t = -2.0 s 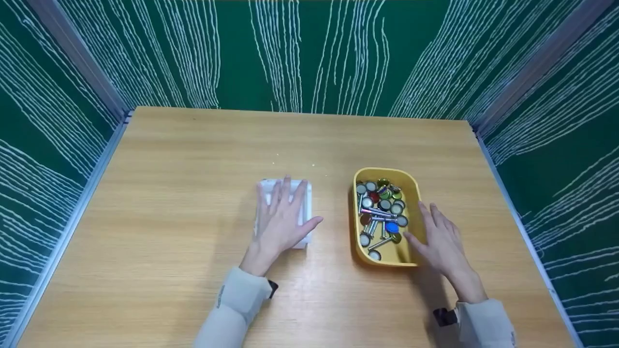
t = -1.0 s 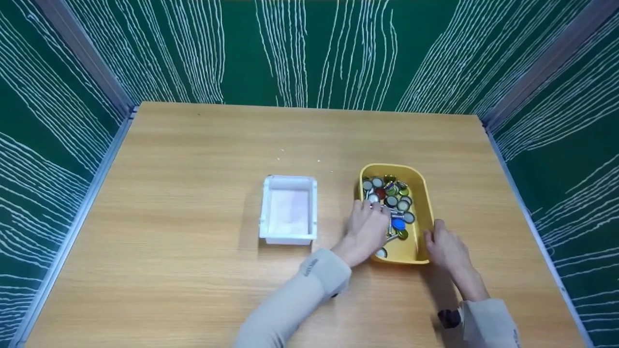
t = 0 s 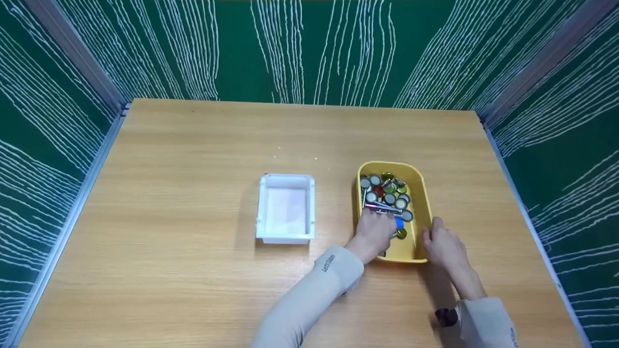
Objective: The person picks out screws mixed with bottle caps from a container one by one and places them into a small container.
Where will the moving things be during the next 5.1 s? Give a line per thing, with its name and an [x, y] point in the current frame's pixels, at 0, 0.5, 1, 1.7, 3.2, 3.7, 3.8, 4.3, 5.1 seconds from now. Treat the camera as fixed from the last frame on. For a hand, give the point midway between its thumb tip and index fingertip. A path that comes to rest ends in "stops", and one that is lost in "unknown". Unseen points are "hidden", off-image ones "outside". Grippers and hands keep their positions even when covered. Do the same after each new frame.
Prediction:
silver metal screw: hidden hidden hidden [367, 176] [291, 198] [293, 215] [293, 215] [293, 223] [293, 223]
left hand: [398, 227] [398, 227] [395, 212] [371, 177] [296, 195] [300, 208] [299, 209] [309, 190] [378, 202]

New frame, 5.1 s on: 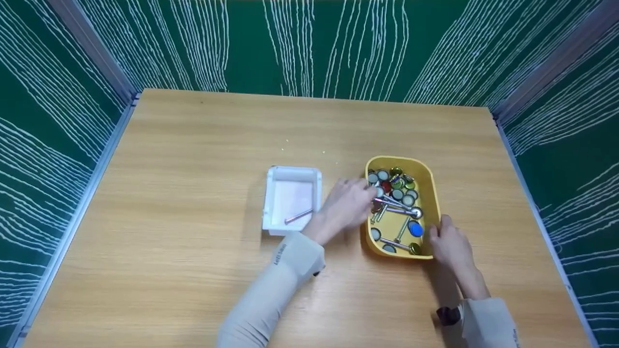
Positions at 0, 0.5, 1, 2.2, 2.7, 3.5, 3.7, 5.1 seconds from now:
silver metal screw: [396, 244] [396, 244] [396, 244] hidden hidden hidden hidden [328, 155]
left hand: [386, 197] [405, 223] [399, 233] [401, 236] [402, 225] [407, 219] [409, 211] [335, 158]

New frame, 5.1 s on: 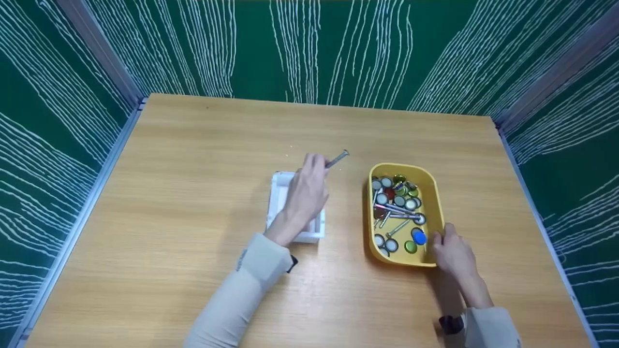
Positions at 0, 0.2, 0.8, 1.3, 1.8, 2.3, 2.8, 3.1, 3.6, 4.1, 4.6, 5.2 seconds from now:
silver metal screw: [334, 161] [319, 161] [304, 182] [308, 198] [306, 206] [305, 213] stops
left hand: [340, 165] [327, 166] [309, 187] [316, 196] [315, 207] [318, 197] [354, 171] [388, 182] [413, 230] [410, 223] [407, 231] [412, 226]

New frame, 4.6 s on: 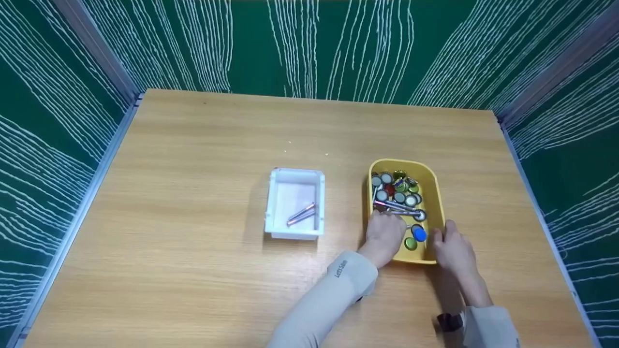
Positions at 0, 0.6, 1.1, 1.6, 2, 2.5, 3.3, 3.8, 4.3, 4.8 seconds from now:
silver metal screw: hidden hidden [407, 227] [416, 206] [412, 193] [391, 175] [342, 161] [312, 170] [309, 184] [307, 196]
left hand: [407, 228] [412, 222] [412, 222] [413, 203] [409, 193] [388, 175] [340, 163] [313, 175] [308, 191] [312, 204]

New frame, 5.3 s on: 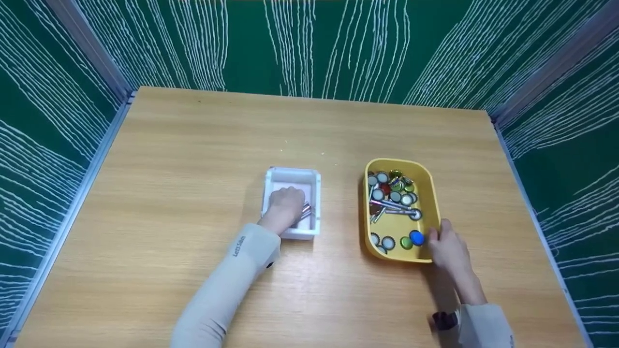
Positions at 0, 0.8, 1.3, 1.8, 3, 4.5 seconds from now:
left hand: [308, 207] [346, 167] [392, 195] [391, 218] [395, 223] [398, 227]

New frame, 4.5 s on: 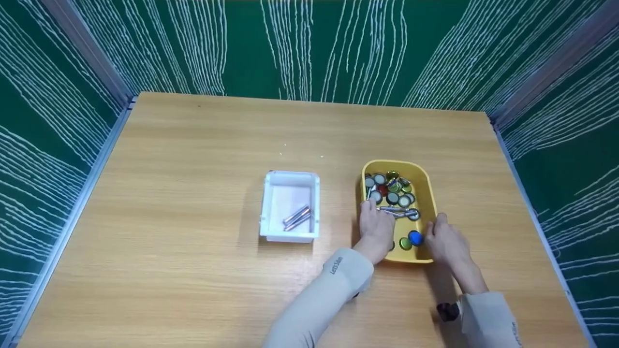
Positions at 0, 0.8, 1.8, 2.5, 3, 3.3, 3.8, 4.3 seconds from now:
silver metal screw: hidden hidden [384, 180] [323, 168] [298, 175] [294, 181] [299, 198] [301, 204]
left hand: [398, 229] [398, 213] [386, 186] [328, 171] [303, 179] [300, 185] [307, 195] [309, 203]

